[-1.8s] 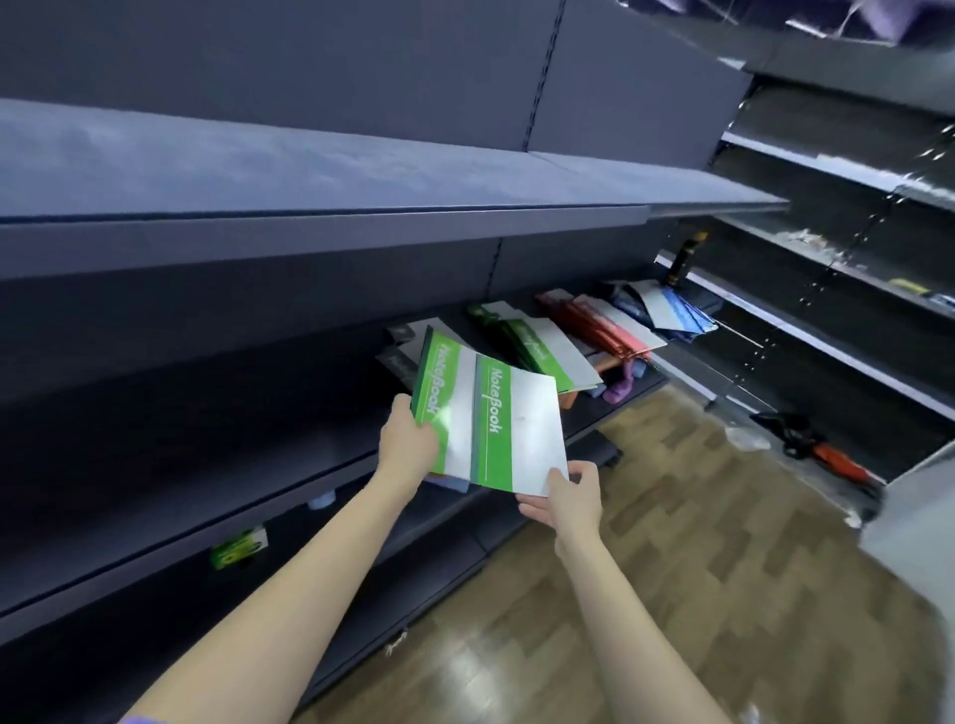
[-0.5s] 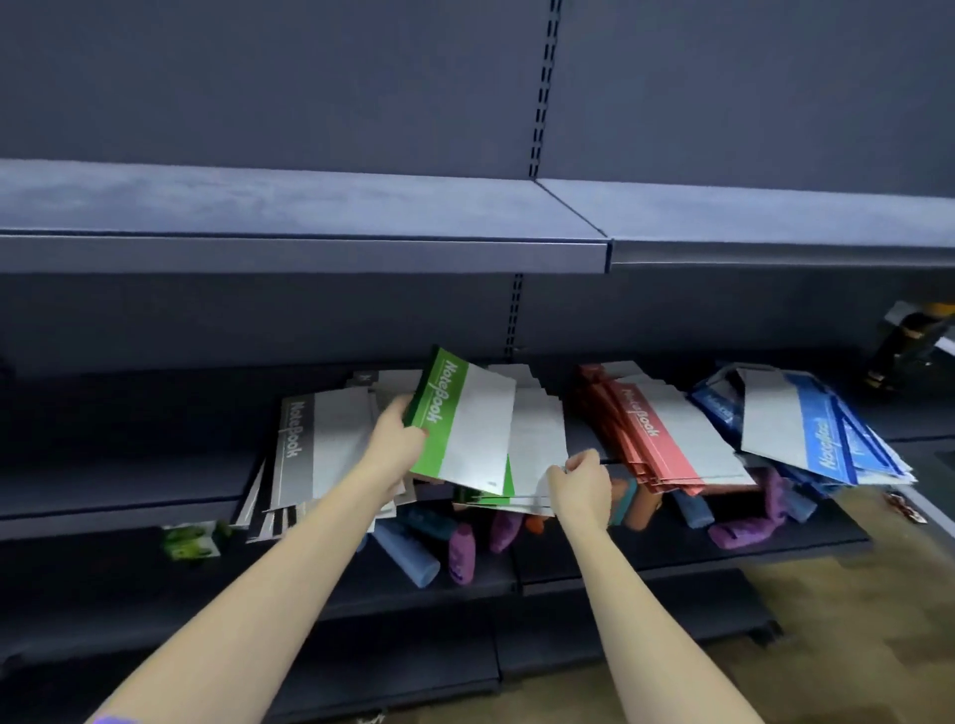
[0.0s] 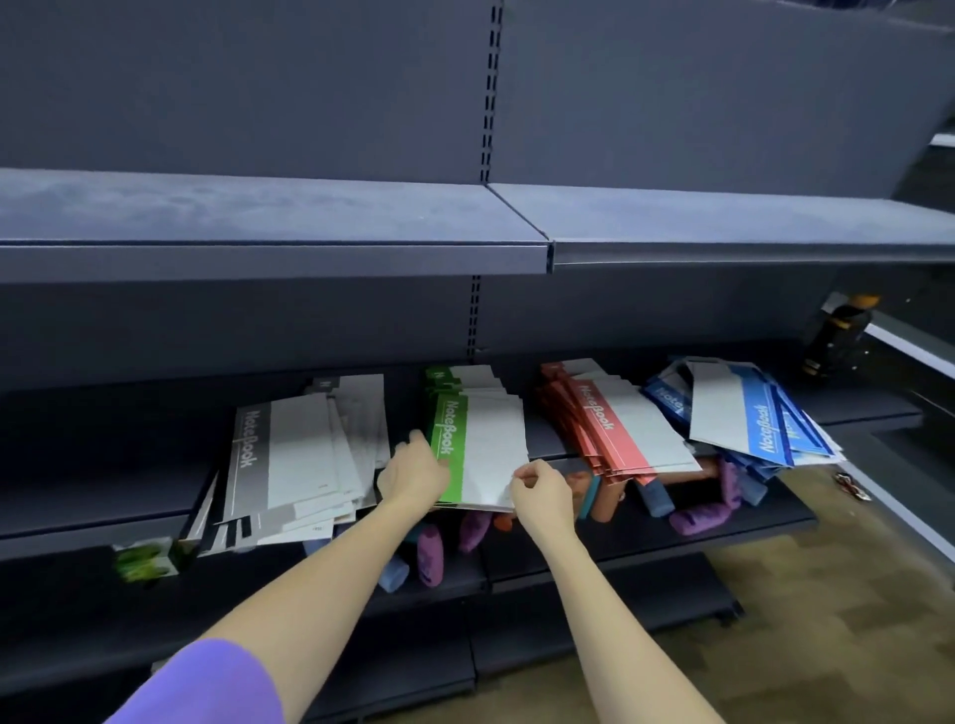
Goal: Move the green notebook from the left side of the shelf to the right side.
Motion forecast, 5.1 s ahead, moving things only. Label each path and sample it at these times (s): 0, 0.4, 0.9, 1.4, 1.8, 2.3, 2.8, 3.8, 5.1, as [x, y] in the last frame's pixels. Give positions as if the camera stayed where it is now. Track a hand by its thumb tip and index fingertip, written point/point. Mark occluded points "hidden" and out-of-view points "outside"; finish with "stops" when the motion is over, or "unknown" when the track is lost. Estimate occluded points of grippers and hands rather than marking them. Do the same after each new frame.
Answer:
left hand: [442, 456]/[418, 443] [417, 469]/[411, 441] [136, 516]/[148, 462] outside outside outside outside outside outside
right hand: [522, 482]/[515, 478] [488, 489]/[481, 476] [196, 517]/[205, 485] outside outside outside outside outside outside

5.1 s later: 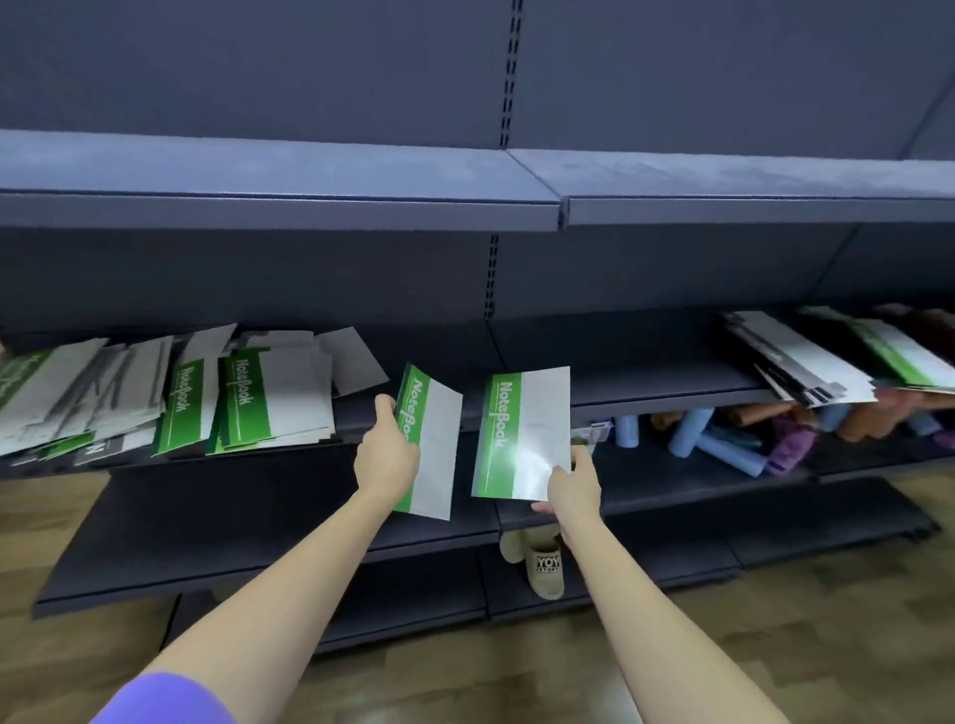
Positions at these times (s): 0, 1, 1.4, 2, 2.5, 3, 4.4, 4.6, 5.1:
green notebook: [427, 443] [747, 426] [847, 368] [872, 358] [870, 360] [885, 360] [894, 355] stops
green notebook: [522, 433] [836, 441] [924, 380] [941, 361] [926, 357] outside hidden hidden hidden
left hand: [396, 443]/[396, 413] [742, 409]/[747, 391] [843, 348]/[848, 333] [880, 339]/[881, 326] [895, 342]/[886, 326] [913, 345]/[900, 329] [826, 366]/[807, 354] [764, 389]/[744, 376] [627, 454]/[596, 445]
right hand: [564, 475]/[556, 453] [886, 491]/[870, 469] outside outside outside outside/[954, 378] [874, 376]/[855, 356] [812, 396]/[791, 372] [667, 445]/[646, 419]

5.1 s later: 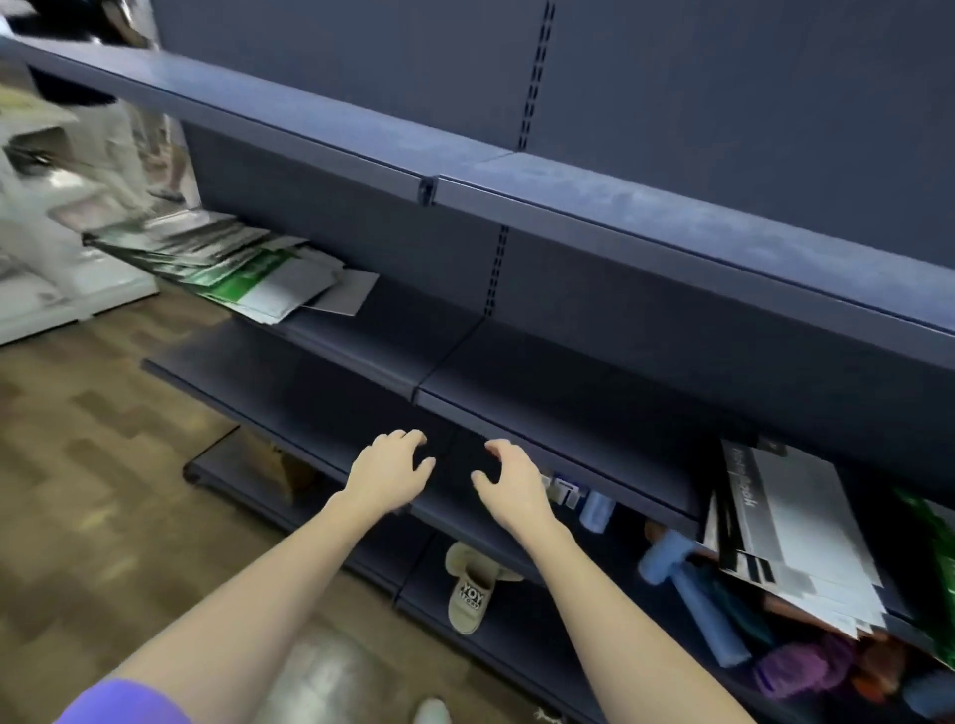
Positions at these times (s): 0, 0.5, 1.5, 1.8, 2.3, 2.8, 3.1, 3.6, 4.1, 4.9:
green notebook: [272, 282] [272, 282] [302, 297] [307, 301] [310, 311] [303, 312] [303, 315] [400, 371] [546, 506] [894, 577]
green notebook: hidden hidden [250, 255] [252, 262] [266, 274] [264, 280] [265, 264] [336, 323] [488, 440] [812, 500]
left hand: [433, 455]/[424, 435] [312, 344]/[308, 338] [253, 298]/[262, 290] [249, 294]/[252, 295] [257, 309]/[243, 283] [256, 311]/[232, 288] [232, 288]/[249, 265] [294, 323]/[323, 311] [448, 430]/[462, 429] [759, 484]/[768, 482]
right hand: [475, 471]/[485, 441] [350, 357]/[354, 340] [292, 308]/[306, 312] [308, 316]/[323, 311] [314, 328]/[327, 324] [305, 333]/[315, 326] [301, 338]/[311, 328] [402, 414]/[410, 393] [559, 578]/[572, 554] [926, 659]/[950, 647]

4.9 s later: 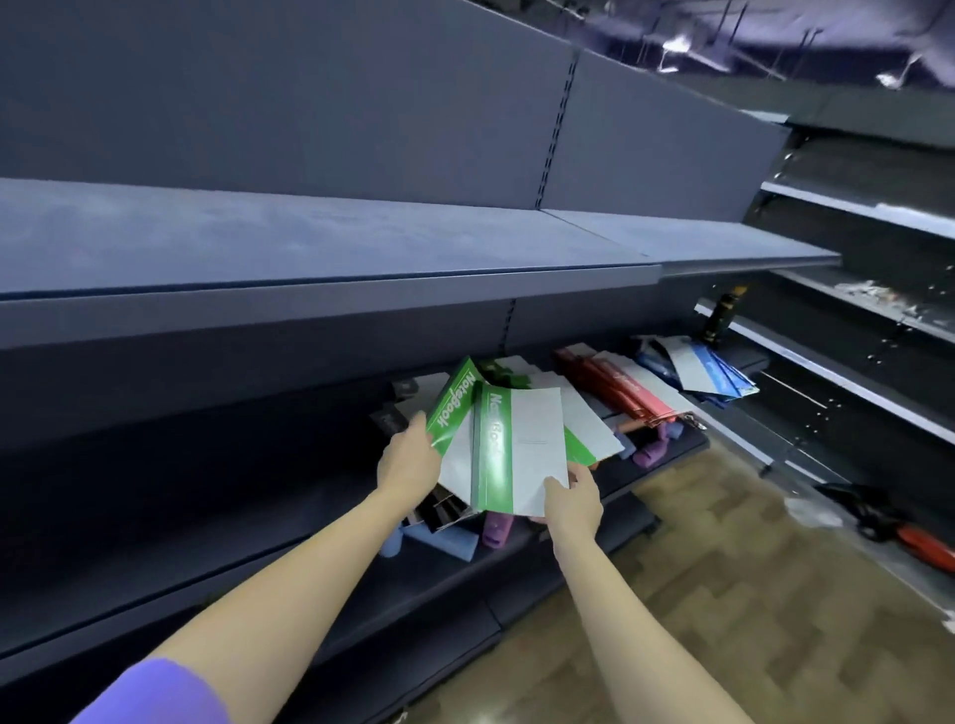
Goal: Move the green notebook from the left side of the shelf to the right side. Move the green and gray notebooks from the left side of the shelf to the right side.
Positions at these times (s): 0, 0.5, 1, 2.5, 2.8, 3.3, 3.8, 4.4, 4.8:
green notebook: [519, 449] [570, 418] [575, 416] hidden hidden hidden hidden hidden hidden
green notebook: [455, 430] [488, 409] [505, 403] [568, 412] stops
left hand: [419, 445]/[423, 438] [468, 406]/[461, 394] [500, 413]/[493, 400] [421, 496]/[395, 458] [206, 647]/[160, 600] outside outside outside outside
right hand: [555, 485]/[558, 465] [608, 433]/[607, 418] [604, 424]/[605, 412] [471, 486]/[459, 450] [282, 610]/[269, 554] outside outside outside outside

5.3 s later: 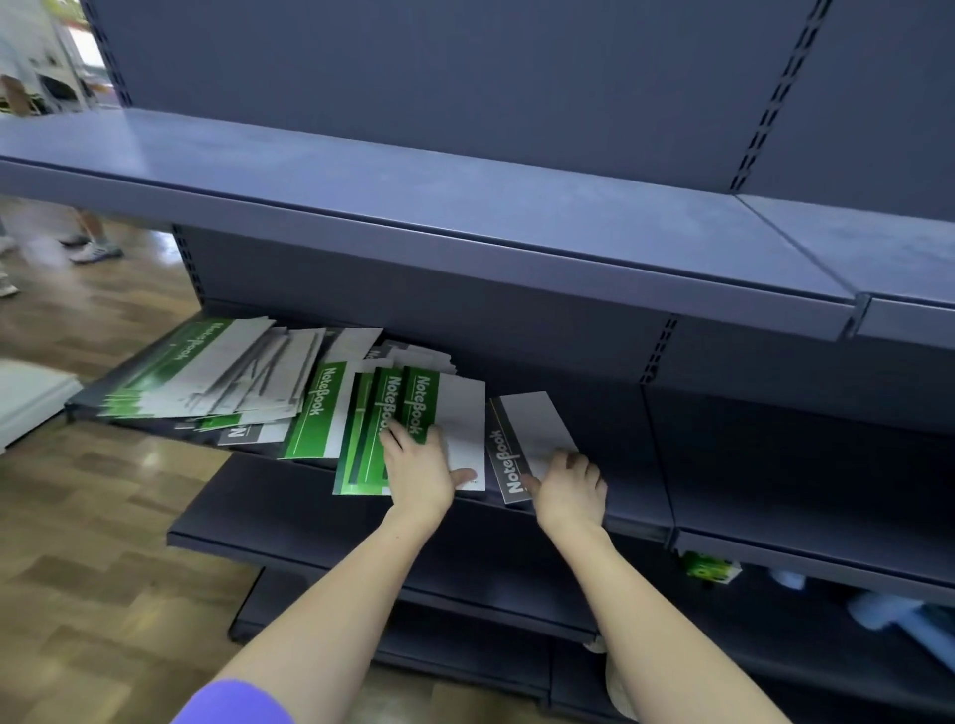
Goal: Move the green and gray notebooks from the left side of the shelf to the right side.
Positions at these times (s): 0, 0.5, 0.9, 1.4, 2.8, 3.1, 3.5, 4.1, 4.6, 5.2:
green notebook: [443, 427] [453, 434] [485, 434] [585, 472] outside outside outside outside outside outside
gray notebook: [531, 443] [541, 453] [565, 452] [680, 490] outside outside outside outside outside outside
left hand: [472, 469]/[430, 435] [464, 473]/[420, 425] [451, 450]/[442, 418] [550, 468]/[548, 444] outside outside outside outside outside outside
right hand: [526, 470]/[566, 452] [521, 492]/[604, 480] [610, 484]/[606, 471] [741, 550]/[737, 538] outside outside outside outside outside outside

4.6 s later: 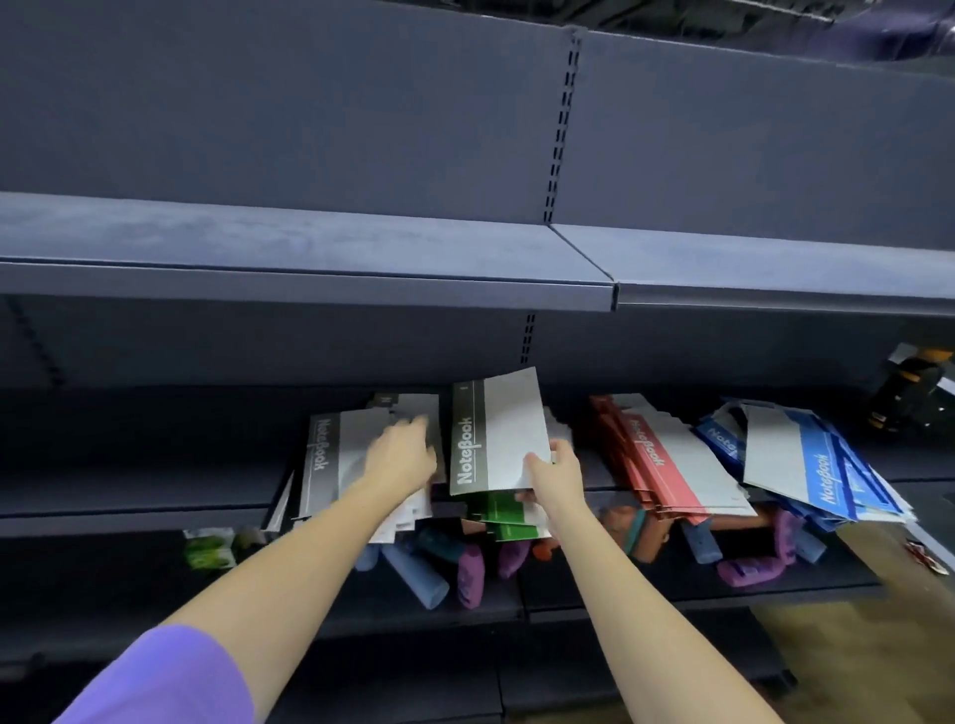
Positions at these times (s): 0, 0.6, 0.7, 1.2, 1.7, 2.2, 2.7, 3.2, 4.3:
gray notebook: [498, 433] [248, 469] [237, 471] [207, 467] [200, 467] stops
left hand: [424, 444]/[421, 425] [164, 442]/[176, 413] [157, 442]/[171, 410] [149, 466]/[173, 444] [113, 492]/[138, 466] outside outside outside outside
right hand: [532, 463]/[533, 450] [257, 438]/[282, 428] [245, 439]/[269, 431] [203, 478]/[225, 482] [198, 497]/[217, 491] [46, 529]/[53, 516] outside outside outside

